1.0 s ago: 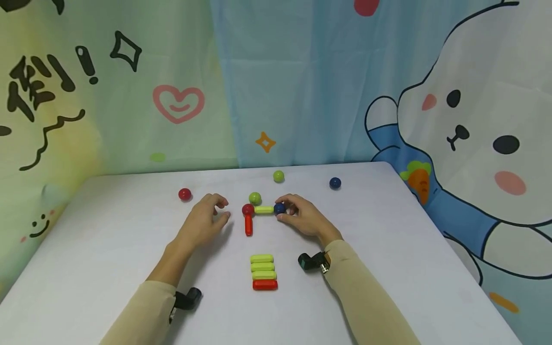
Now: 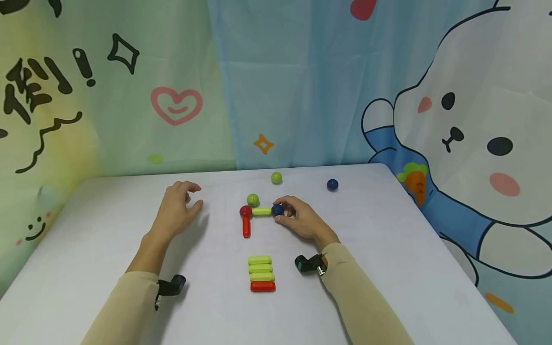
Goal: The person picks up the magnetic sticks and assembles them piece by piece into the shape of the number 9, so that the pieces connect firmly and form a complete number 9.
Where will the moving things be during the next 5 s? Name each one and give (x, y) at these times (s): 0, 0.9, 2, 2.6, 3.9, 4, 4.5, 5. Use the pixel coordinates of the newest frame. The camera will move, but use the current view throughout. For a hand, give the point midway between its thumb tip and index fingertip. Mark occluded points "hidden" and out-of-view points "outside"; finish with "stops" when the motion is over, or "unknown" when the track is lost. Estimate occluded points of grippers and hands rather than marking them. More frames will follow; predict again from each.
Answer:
red magnetic ball: (182, 196) (183, 197) (180, 201) (180, 205) (202, 218) (203, 219) (209, 224) (209, 227)
left hand: (209, 195) (198, 198) (194, 199) (195, 201) (215, 217) (217, 218) (221, 219) (222, 227)
right hand: (281, 210) (281, 210) (281, 210) (281, 210) (281, 209) (283, 209) (280, 208) (270, 208)

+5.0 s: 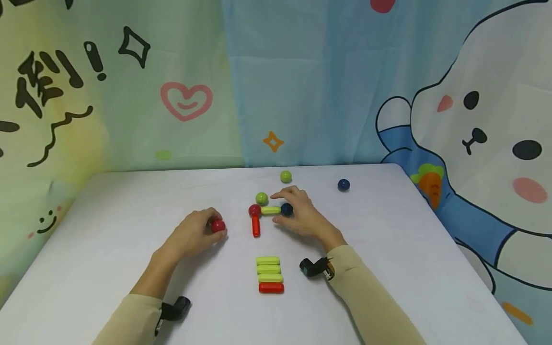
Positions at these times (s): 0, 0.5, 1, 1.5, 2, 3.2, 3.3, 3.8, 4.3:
red magnetic ball: (218, 226) (222, 233) (229, 237) (234, 241) (241, 241) (253, 237) stops
left hand: (231, 226) (235, 233) (241, 237) (245, 241) (253, 241) (261, 237) stops
right hand: (280, 208) (270, 214) (263, 219) (260, 222) (261, 221) (267, 214) (270, 214) (283, 212) (288, 210)

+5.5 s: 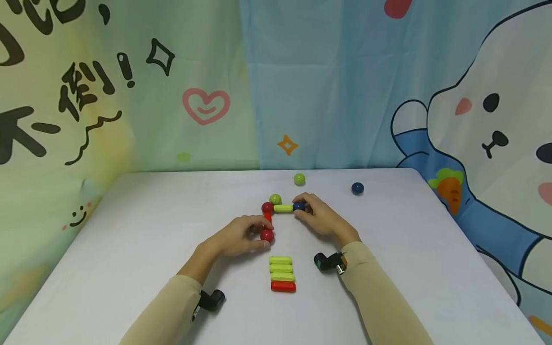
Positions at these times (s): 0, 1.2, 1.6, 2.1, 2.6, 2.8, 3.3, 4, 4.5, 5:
right hand: (301, 206) (302, 204) (302, 203) (300, 203) (296, 212) (294, 218) (292, 238) (287, 246) (285, 252) (289, 254)

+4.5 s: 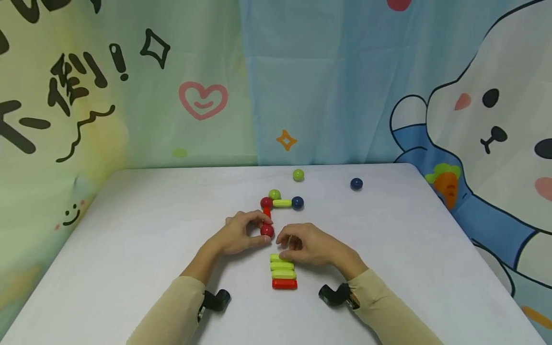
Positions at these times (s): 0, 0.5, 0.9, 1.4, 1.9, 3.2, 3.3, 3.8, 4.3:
yellow-green magnetic stick: (279, 258) (284, 255) (291, 252) (290, 240) (289, 237) (287, 230) stops
right hand: (286, 249) (290, 251) (292, 252) (293, 240) (292, 237) (292, 229) stops

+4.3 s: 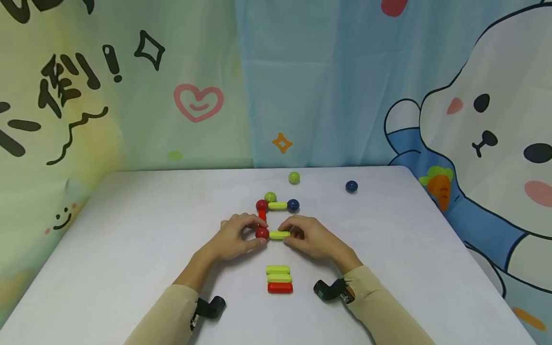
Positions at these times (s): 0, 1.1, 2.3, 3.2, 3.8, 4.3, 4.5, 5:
yellow-green magnetic stick: (278, 269) (278, 269) (278, 269) (278, 269) (278, 269) (278, 269) (276, 272) (289, 264)
left hand: (273, 233) (274, 233) (286, 236) stops
right hand: (289, 235) (289, 235) (295, 234) (292, 246) (286, 253) (283, 260) (283, 262) (295, 262)

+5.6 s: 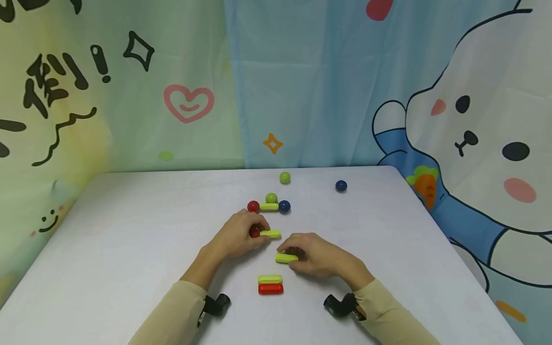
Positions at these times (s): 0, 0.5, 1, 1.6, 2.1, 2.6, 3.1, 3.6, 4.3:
yellow-green magnetic stick: (287, 258) (291, 245) (291, 230) (291, 225) (289, 221) stops
left hand: (275, 233) (275, 233) (275, 234) (275, 235) (275, 234) (275, 234) (276, 234) (279, 220) (283, 232)
right hand: (291, 256) (294, 242) (296, 230) (296, 224) stops

